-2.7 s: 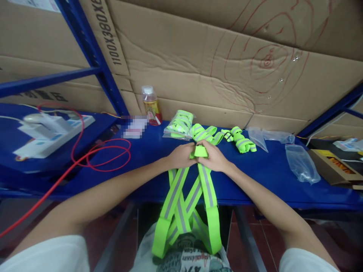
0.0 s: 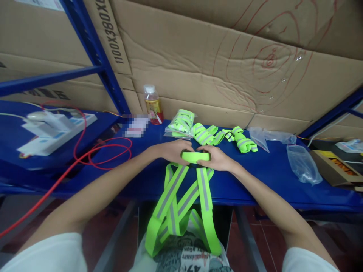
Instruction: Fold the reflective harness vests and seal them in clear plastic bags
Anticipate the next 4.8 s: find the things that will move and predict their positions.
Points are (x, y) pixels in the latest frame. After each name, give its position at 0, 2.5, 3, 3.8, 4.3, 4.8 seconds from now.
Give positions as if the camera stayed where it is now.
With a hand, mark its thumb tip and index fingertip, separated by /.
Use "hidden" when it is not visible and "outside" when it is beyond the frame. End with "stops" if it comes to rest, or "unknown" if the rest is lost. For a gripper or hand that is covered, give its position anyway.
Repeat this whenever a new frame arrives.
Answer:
neon green reflective harness vest: (187, 196) (191, 183) (191, 181) (189, 175) (188, 174) (187, 173)
left hand: (188, 165)/(192, 159) (188, 154)/(191, 154) (186, 160)/(190, 154) (184, 151)/(188, 154) (185, 157)/(189, 145) (187, 159)/(188, 148)
right hand: (198, 162)/(197, 154) (199, 156)/(199, 155) (203, 162)/(199, 159) (202, 160)/(205, 156) (201, 161)/(205, 158) (202, 163)/(202, 155)

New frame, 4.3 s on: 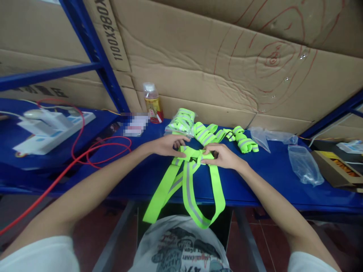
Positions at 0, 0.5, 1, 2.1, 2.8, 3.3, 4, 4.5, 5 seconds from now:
neon green reflective harness vest: (188, 174) (187, 173) (189, 167) (190, 166) (190, 161) (188, 161) (190, 156) (185, 158) (187, 159)
left hand: (185, 157)/(189, 145) (187, 159)/(188, 148) (185, 152)/(180, 145) (186, 161)/(188, 144) (184, 156)/(190, 146) (175, 156)/(188, 139) (179, 152)/(183, 146) (177, 155)/(181, 152) (175, 158)/(184, 142)
right hand: (201, 161)/(205, 158) (202, 163)/(203, 154) (210, 157)/(207, 154) (198, 163)/(207, 155) (197, 169)/(198, 160) (196, 165)/(198, 155) (197, 165)/(194, 157) (193, 168)/(188, 165) (191, 171)/(199, 161)

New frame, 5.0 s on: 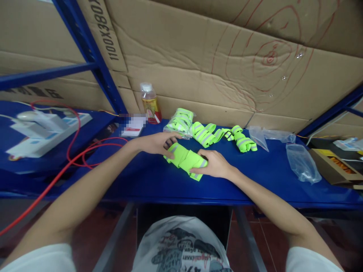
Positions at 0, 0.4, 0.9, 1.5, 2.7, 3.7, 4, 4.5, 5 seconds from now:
neon green reflective harness vest: (185, 159) (191, 149) (194, 141) (195, 140) (191, 147) (194, 174) (192, 172) (190, 169) (191, 169)
clear plastic bag: (258, 137) (258, 137) (258, 137) (258, 137) (259, 137) (215, 133) (212, 134) (218, 134) (214, 131)
left hand: (174, 159)/(183, 143) (179, 154)/(183, 141) (188, 134)/(188, 128) (189, 134)/(192, 129) (189, 131)/(190, 132) (202, 155)/(204, 154) stops
right hand: (190, 171)/(198, 162) (196, 158)/(199, 145) (194, 158)/(196, 151) (193, 155)/(199, 151) (260, 140)/(259, 132) (204, 146)/(205, 146) (204, 147)/(202, 148) (207, 149)/(199, 147) (209, 148)/(199, 143)

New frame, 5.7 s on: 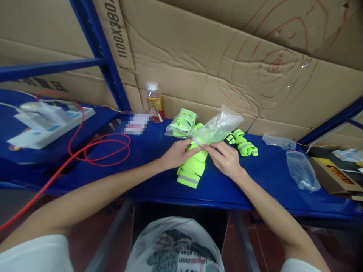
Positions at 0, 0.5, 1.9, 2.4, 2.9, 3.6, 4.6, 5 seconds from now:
neon green reflective harness vest: (193, 165) (196, 161) (206, 154) (205, 152) (199, 145) (200, 139) (204, 137) (203, 136)
clear plastic bag: (218, 128) (224, 130) (238, 135) (227, 128) (205, 121) (203, 126) stops
left hand: (202, 150)/(201, 148) (203, 148)/(203, 143) (205, 158)/(199, 143) (204, 152)/(198, 137) (197, 138)/(192, 137) (195, 140)/(192, 136) (200, 156)/(199, 135) (198, 150)/(194, 135)
right hand: (211, 151)/(199, 146) (209, 147)/(219, 152) unknown

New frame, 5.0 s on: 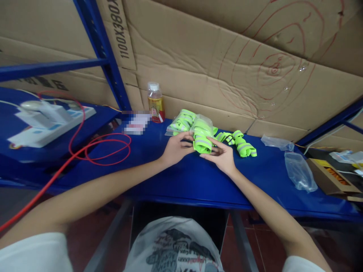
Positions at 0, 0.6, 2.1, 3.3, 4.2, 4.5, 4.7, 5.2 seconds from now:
neon green reflective harness vest: (203, 137) (204, 137) (204, 137) (195, 161) (195, 163) (195, 163) (195, 168) (194, 175)
clear plastic bag: (204, 129) (205, 132) (204, 138) (196, 159) (196, 162) (196, 162) (196, 166) (195, 174)
left hand: (198, 150)/(195, 135) (198, 153)/(196, 135) (194, 148)/(198, 142) (195, 139)/(194, 142) (195, 138)/(189, 141) (195, 139)/(189, 141) (197, 140)/(191, 145) (200, 147)/(192, 152)
right hand: (201, 157)/(205, 138) (204, 152)/(207, 140) (207, 153)/(208, 154) (212, 140)/(210, 143) (211, 143)/(212, 145) (214, 145)/(213, 144) (212, 146)/(212, 147) (207, 153)/(207, 155)

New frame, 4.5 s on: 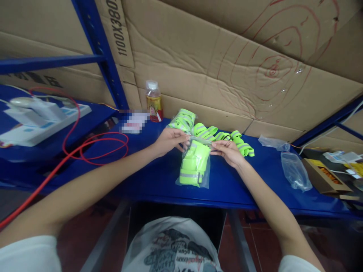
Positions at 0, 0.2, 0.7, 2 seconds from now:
neon green reflective harness vest: (194, 163) (194, 168) (193, 175) (193, 181)
clear plastic bag: (195, 162) (195, 166) (194, 174) (193, 180)
left hand: (194, 139)/(188, 140) (196, 140)/(189, 145) (199, 147)/(191, 152) (199, 155)/(194, 156)
right hand: (212, 144)/(212, 144) (211, 146)/(210, 146) (206, 153)/(206, 155) (201, 156)/(203, 158)

